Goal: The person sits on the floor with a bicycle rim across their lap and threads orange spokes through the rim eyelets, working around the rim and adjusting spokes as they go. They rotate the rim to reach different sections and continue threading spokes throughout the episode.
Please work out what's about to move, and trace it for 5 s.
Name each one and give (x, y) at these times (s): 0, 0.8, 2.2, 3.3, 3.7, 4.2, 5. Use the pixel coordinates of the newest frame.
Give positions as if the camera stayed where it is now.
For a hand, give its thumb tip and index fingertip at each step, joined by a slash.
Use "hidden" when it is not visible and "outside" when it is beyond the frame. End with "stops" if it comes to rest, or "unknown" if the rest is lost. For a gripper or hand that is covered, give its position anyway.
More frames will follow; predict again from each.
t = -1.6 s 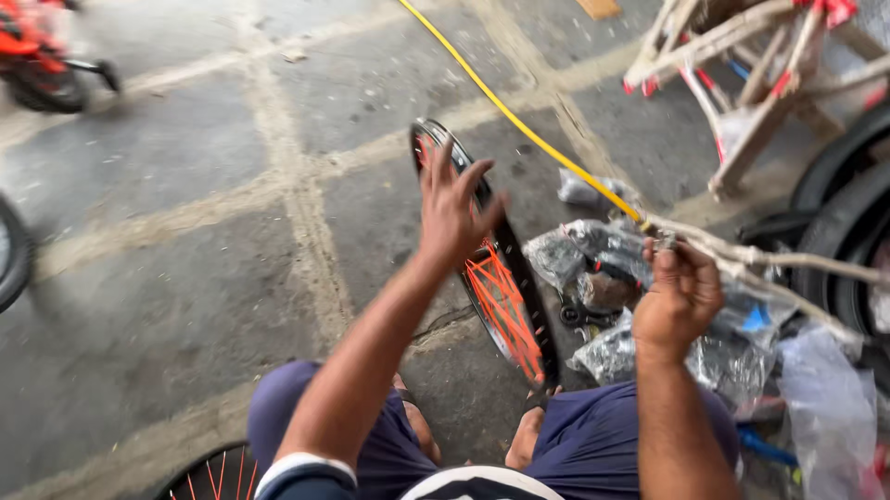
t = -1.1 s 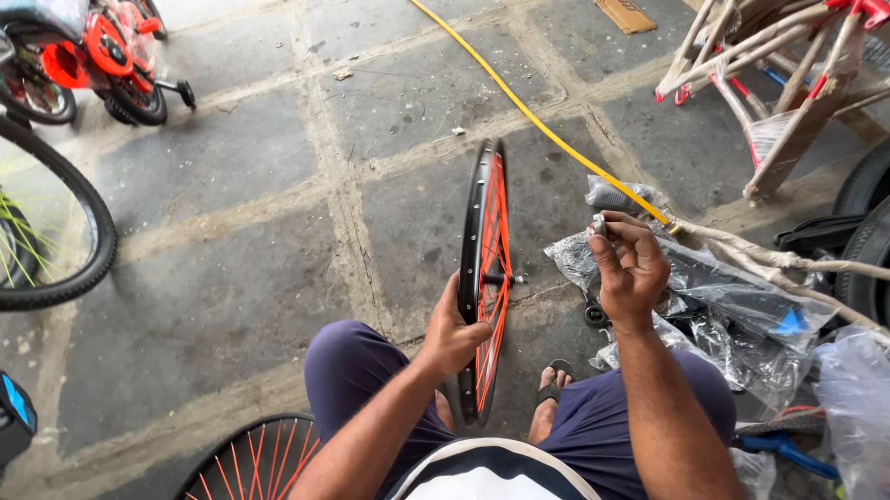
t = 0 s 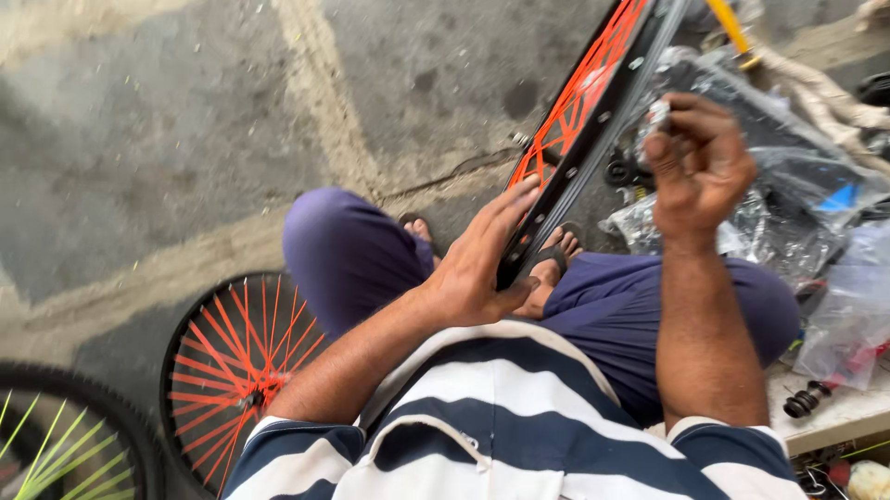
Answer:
black bicycle wheel with orange spokes: (567, 150) (559, 144) (562, 134) (568, 134) (568, 142) (555, 145) (552, 160)
small metal spoke wrench: (658, 117) hidden (541, 160) (547, 173) (553, 169) (589, 155) (541, 192)
left hand: (523, 281)/(525, 197) (515, 252)/(534, 151) (525, 250)/(493, 130) (531, 258)/(506, 140) (536, 267)/(519, 148) (544, 213)/(548, 89) (514, 271)/(495, 170)
right hand: (657, 143)/(674, 121) (550, 197)/(559, 169) (555, 190)/(544, 149) (536, 177)/(563, 151) (564, 195)/(580, 164) (593, 169)/(602, 150) (533, 193)/(554, 172)

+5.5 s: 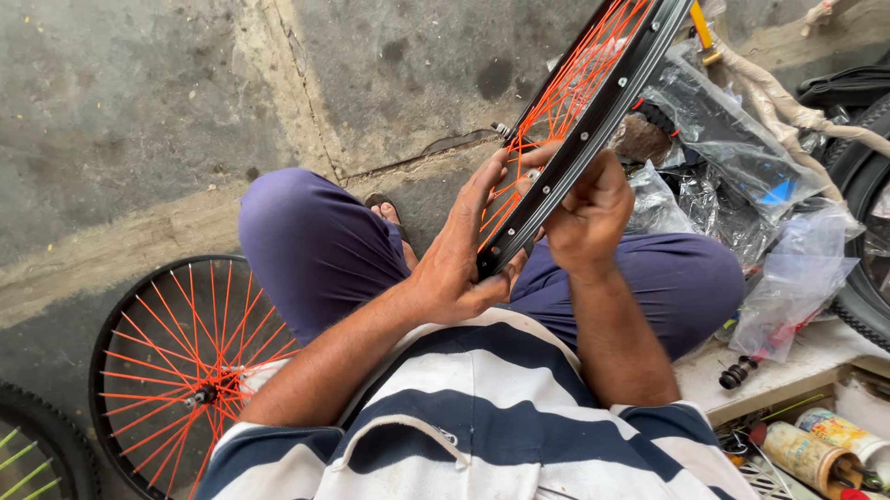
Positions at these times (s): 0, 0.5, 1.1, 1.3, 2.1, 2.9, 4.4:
black bicycle wheel with orange spokes: (560, 146) (558, 144) (566, 132) (571, 139) (567, 125) (563, 134) (595, 138)
left hand: (508, 261)/(491, 160) (496, 263)/(485, 159) (525, 249)/(507, 143) (532, 253)/(520, 148) (524, 252)/(505, 148) (498, 249)/(510, 142) (531, 262)/(534, 162)
right hand: (529, 185)/(559, 160) (505, 194)/(511, 165) (552, 208)/(566, 161) (539, 198)/(558, 153) (537, 197)/(548, 174) (502, 169)/(517, 134) (541, 199)/(537, 159)

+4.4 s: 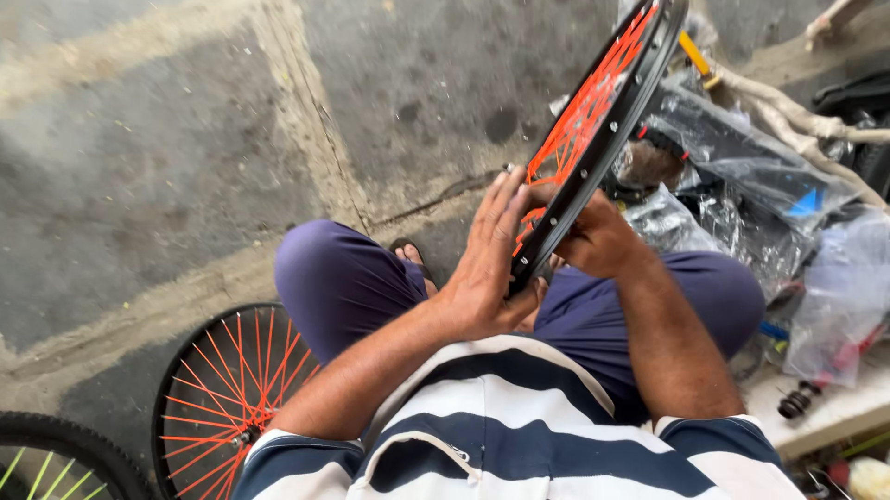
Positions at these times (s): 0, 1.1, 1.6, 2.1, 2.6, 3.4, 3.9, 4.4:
black bicycle wheel with orange spokes: (577, 164) (565, 173) (559, 174) (554, 177) stops
right hand: (539, 224)/(530, 188) (556, 219)/(554, 198) (553, 253)/(531, 194) (523, 217)/(555, 210) (539, 242)/(531, 197) (537, 241)/(538, 193) (548, 224)/(552, 203) (527, 222)/(552, 201)

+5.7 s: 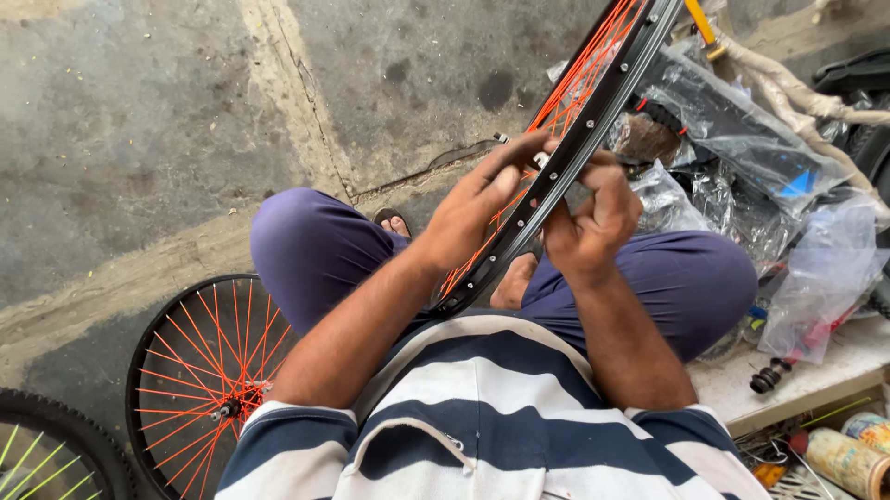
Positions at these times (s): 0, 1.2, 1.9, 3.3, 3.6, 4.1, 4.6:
black bicycle wheel with orange spokes: (556, 160) (550, 130) (548, 145) (537, 135) (537, 136) (542, 141) (554, 142)
small metal spoke wrench: (541, 160) hidden hidden (540, 164) (545, 167) (555, 173) (552, 172)
left hand: (523, 188)/(548, 141) (601, 113)/outside (508, 243)/(507, 144) (525, 226)/(491, 110) (527, 225)/(491, 114) (531, 231)/(493, 114) (541, 240)/(494, 125)
right hand: (536, 176)/(565, 171) (535, 182)/(545, 162) (568, 155)/(549, 137) (506, 170)/(508, 134) (513, 168)/(530, 147) (518, 155)/(543, 130) (524, 189)/(520, 146)

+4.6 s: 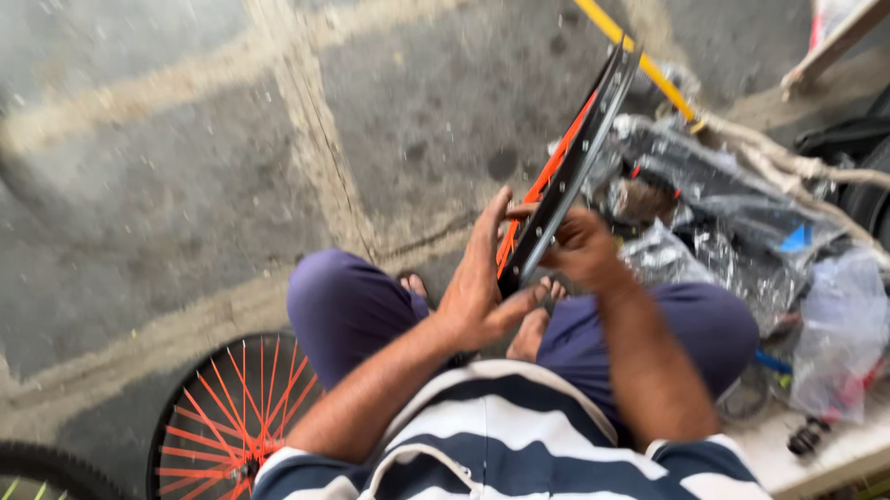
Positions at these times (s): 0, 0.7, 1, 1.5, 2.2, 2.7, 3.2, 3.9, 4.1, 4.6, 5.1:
black bicycle wheel with orange spokes: (549, 208) (561, 206) (558, 205) (564, 206) (564, 206) (560, 209) (540, 232) (553, 225) (553, 222) (547, 210) (554, 211)
left hand: (543, 292)/(497, 196) (548, 301)/(510, 208) (548, 304)/(509, 208) (557, 309)/(521, 211) (549, 307)/(512, 210) (533, 306)/(536, 220) (513, 347)/(522, 291) (532, 339)/(519, 296) (535, 329)/(523, 298) (523, 328)/(520, 288) (524, 324)/(523, 281)
right hand: (527, 249)/(522, 212) (536, 237)/(549, 214) (562, 250)/(551, 219) (590, 249)/(579, 215) (583, 243)/(550, 222) (552, 246)/(572, 229) (599, 248)/(615, 232) (548, 232)/(558, 219) (567, 242)/(568, 220) (542, 240)/(543, 206) (519, 234)/(517, 208)

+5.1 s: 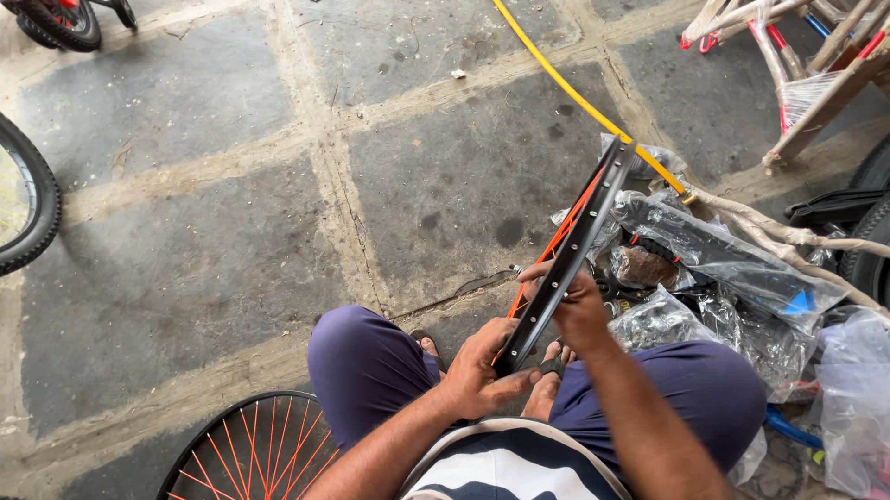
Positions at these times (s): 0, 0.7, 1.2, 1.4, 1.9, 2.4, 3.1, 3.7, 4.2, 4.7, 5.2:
black bicycle wheel with orange spokes: (556, 271) (558, 271) (565, 279) (565, 279) (557, 290) (570, 278) (562, 280) (555, 287) (556, 278) (549, 278) (556, 275)
small metal spoke wrench: hidden hidden hidden hidden (565, 297) (562, 291) (553, 290) (562, 340) (556, 334) (550, 328) (545, 322)
left hand: (532, 377)/(531, 335) (534, 377)/(532, 338) (541, 382)/(527, 346) (545, 384)/(532, 344) (554, 390)/(539, 354) (546, 385)/(535, 351) (539, 388)/(528, 350) (518, 400)/(509, 370) (554, 376)/(532, 303) (553, 377)/(515, 296) (552, 376)/(518, 294)
right hand: (525, 292)/(523, 269) (526, 285)/(542, 263) (545, 291)/(572, 290) (580, 319)/(575, 279) (583, 310)/(570, 294) (558, 316)/(578, 277) (539, 300)/(555, 284) (522, 336)/(544, 313) (565, 332)/(575, 321) (547, 347)/(540, 297) (552, 327)/(553, 306)

